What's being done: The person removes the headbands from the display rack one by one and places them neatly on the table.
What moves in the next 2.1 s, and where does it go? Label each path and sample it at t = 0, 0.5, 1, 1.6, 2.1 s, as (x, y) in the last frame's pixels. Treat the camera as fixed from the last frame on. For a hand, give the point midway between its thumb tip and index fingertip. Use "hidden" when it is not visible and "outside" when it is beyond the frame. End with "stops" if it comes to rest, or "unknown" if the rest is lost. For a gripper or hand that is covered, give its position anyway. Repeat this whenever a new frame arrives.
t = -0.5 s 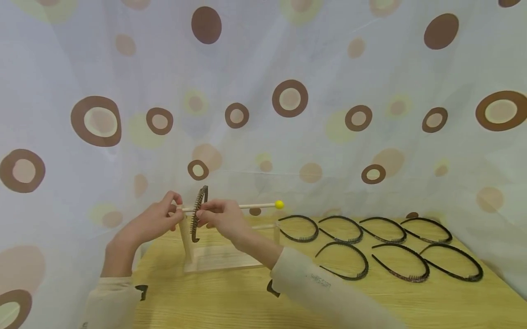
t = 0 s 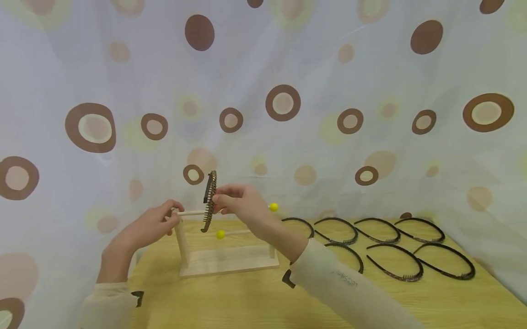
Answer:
dark toothed headband: (210, 199) (253, 189) (321, 205) (299, 248) hidden
wooden display rack with yellow ball tips: (228, 242) (226, 241) (216, 232) (210, 229) hidden
left hand: (191, 212) (191, 211) (182, 210) (177, 207) unknown
right hand: (220, 197) (265, 187) (328, 202) (316, 239) unknown

